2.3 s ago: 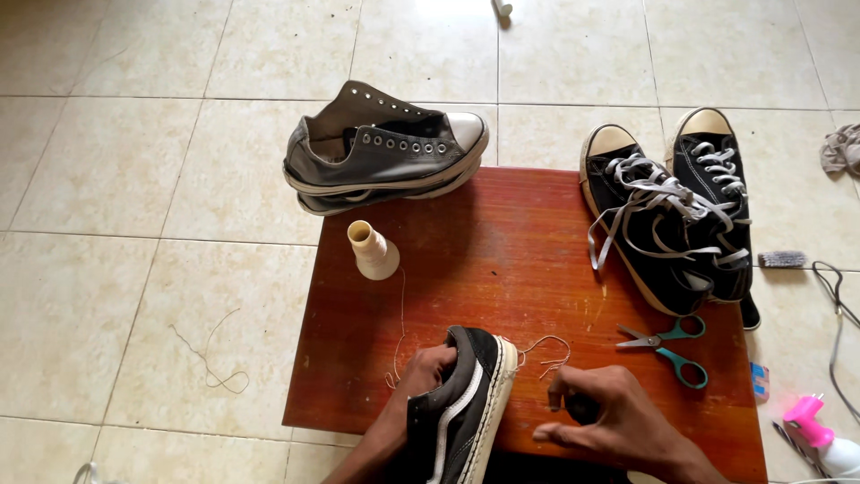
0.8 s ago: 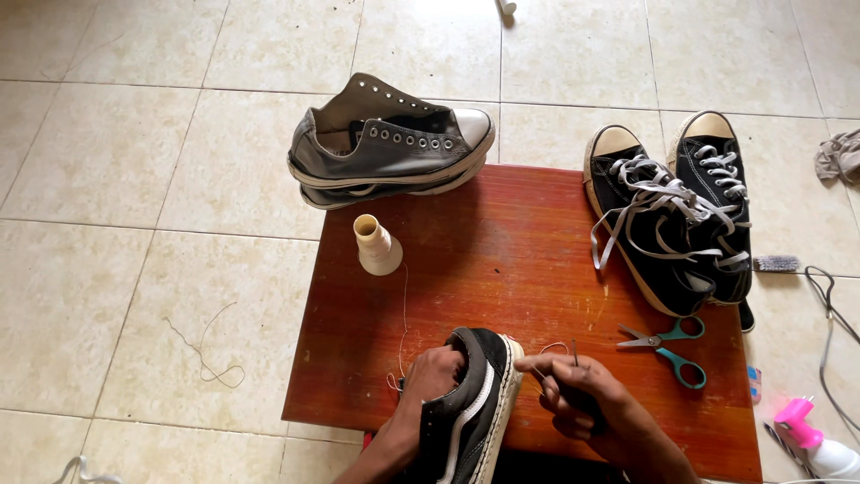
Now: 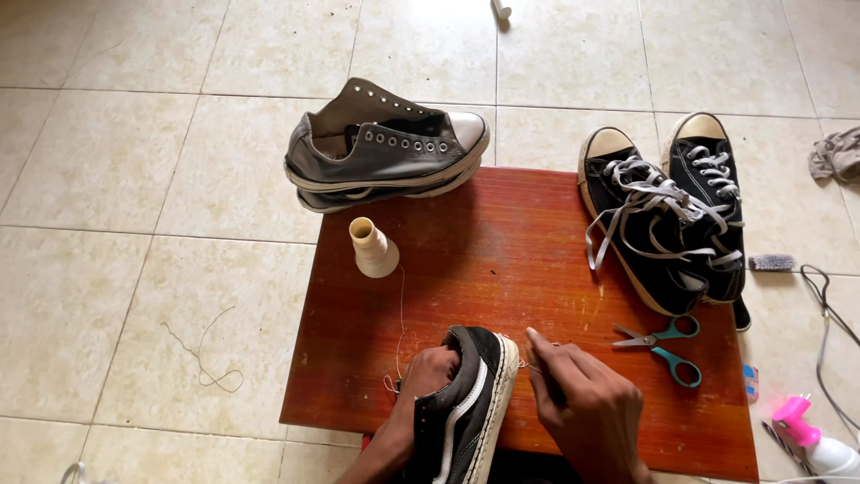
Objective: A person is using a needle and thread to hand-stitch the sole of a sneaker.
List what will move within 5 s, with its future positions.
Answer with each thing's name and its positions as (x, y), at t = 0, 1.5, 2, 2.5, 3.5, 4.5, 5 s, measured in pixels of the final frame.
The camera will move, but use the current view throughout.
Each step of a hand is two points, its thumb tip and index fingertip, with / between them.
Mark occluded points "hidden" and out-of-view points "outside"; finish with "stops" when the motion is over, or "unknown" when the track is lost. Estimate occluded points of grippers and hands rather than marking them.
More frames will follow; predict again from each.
dark-handled stitching awl: (551, 384) (639, 373) (599, 338) (575, 369) (618, 368) (613, 373) (600, 374)
cream sewing thread: (527, 364) (548, 371) (546, 335) (536, 353) (539, 373) (537, 367) (526, 362)
left hand: (470, 380)/(448, 383) (468, 380)/(447, 381) (461, 374)/(441, 378) (458, 377)/(442, 380) (406, 343)/(384, 348) (466, 379)/(454, 379) (464, 378)/(444, 368)
right hand: (532, 350)/(528, 330) (627, 381)/(619, 383) (574, 326)/(564, 294) (531, 370)/(532, 371) (574, 360)/(585, 379) (570, 369)/(578, 387) (556, 370)/(562, 388)

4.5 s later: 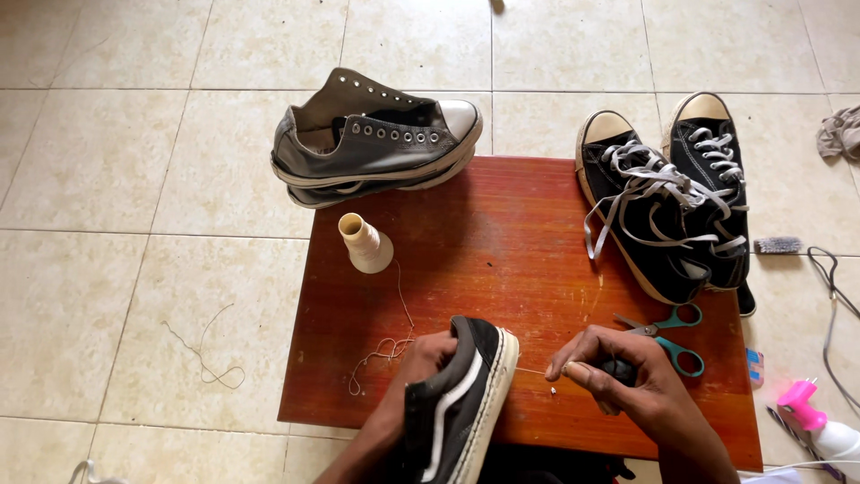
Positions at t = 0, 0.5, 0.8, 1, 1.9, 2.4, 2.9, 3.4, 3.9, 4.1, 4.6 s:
black sneaker with white side stripe: (461, 402) (460, 404) (460, 406) (459, 407) (472, 407) (472, 406) (473, 406) (489, 413) (505, 422) (497, 419) (491, 417)
dark-handled stitching awl: (614, 370) (601, 372) (598, 374) (598, 375) (572, 382) (571, 383) (566, 380) (565, 380) (587, 405) (580, 402) (567, 398)
cream sewing thread: (532, 371) (519, 365) (516, 377) (515, 383) (534, 344) stops
left hand: (465, 375)/(453, 376) (463, 373)/(443, 364) (461, 367)/(446, 361) (461, 365)/(446, 361) (480, 382)/(479, 380) (481, 377)/(474, 383) (479, 377)/(485, 375) (511, 394)/(503, 361) (519, 418)/(517, 388) (513, 411)/(520, 376) (509, 405)/(513, 371)
right hand: (569, 366)/(579, 385) (555, 367)/(562, 386) (553, 368)/(562, 387) (552, 368)/(565, 387) (541, 384)/(531, 367) (541, 383)/(530, 371) (542, 378)/(548, 377) (556, 383)/(552, 377) (573, 404)/(577, 407) (559, 398)/(575, 402) (546, 390)/(567, 396)

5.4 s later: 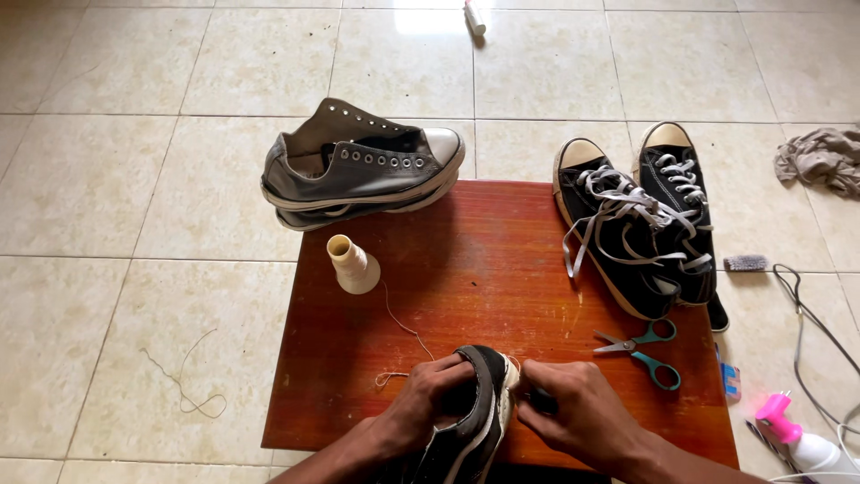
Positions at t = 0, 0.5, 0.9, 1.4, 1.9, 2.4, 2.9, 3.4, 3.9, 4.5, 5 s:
black sneaker with white side stripe: (473, 417) (477, 431) (484, 434) (479, 439) (475, 443) (480, 439) (478, 439) (483, 430) (479, 430) (467, 430) (465, 433)
dark-handled stitching awl: (540, 398) (535, 404) (562, 413) (562, 433) (553, 442) (544, 443) (540, 447) (524, 431) (527, 424) (555, 413) (570, 424)
cream sewing thread: (516, 360) (516, 360) (516, 360) (476, 440) (539, 380) (543, 383) (540, 384) (545, 384) (539, 388) (534, 390) (523, 389)
left hand: (481, 411)/(492, 380) (492, 420)/(507, 387) (477, 411)/(489, 401) (464, 466)/(464, 465) (470, 427)/(474, 414) (471, 431)/(457, 430) (470, 442)/(450, 435) (463, 424)/(461, 427) (466, 415)/(466, 418) (457, 403)/(448, 412) (467, 404)/(455, 407)
right hand: (522, 402)/(534, 403) (515, 408)/(524, 401) (534, 415)/(538, 414) (537, 430)/(542, 427) (526, 436)/(532, 436) (524, 439)/(526, 432) (523, 443)/(527, 436) (541, 434)/(535, 424) (520, 428)/(535, 412) (518, 412)/(584, 415) (531, 409)/(526, 396)

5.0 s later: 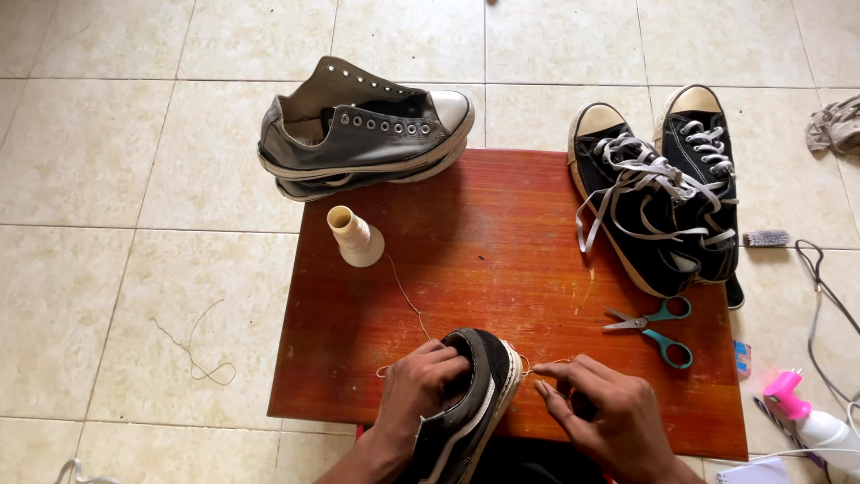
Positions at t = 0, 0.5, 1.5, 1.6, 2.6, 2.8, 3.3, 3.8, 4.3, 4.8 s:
dark-handled stitching awl: (579, 402) (551, 410) (588, 391) (586, 396) (571, 391) (586, 404) (582, 397) (589, 395) (554, 387) (561, 390)
left hand: (474, 379)/(462, 382) (476, 383)/(464, 385) (477, 377)/(466, 375) (465, 378)/(457, 376) (466, 379)/(449, 375) (451, 388)/(453, 374) (453, 381)/(450, 373) (457, 376)/(454, 371) (458, 372)/(449, 369) (450, 376)/(447, 371)
right hand: (540, 387)/(535, 374) (526, 393)/(525, 379) (576, 382)/(578, 378) (567, 385)/(569, 379) (530, 382)/(535, 396) (565, 381)/(567, 395) (564, 362)/(539, 368) (552, 390)/(544, 326) (537, 365)/(534, 342) (526, 378)/(531, 351)

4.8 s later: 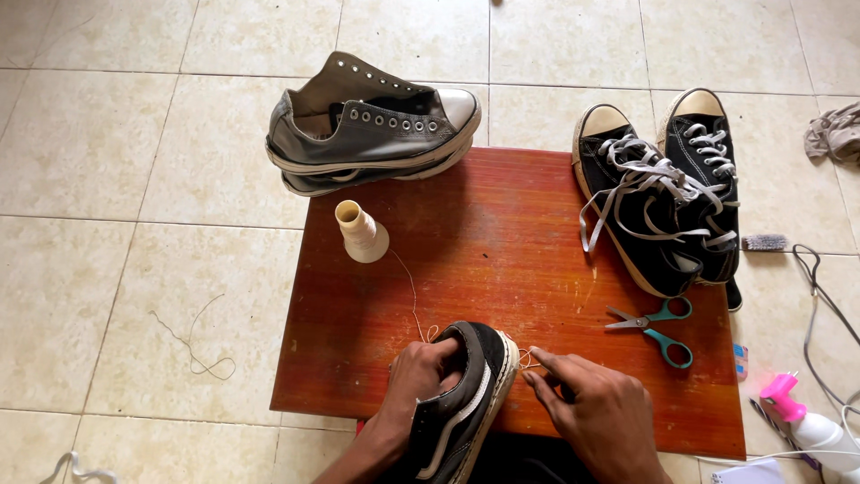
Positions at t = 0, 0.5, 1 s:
dark-handled stitching awl: (563, 389) (618, 380) (625, 326)
cream sewing thread: (527, 362) (539, 371) (550, 310)
right hand: (529, 376)/(534, 350) (578, 368)/(587, 390) (592, 302)/(599, 278)

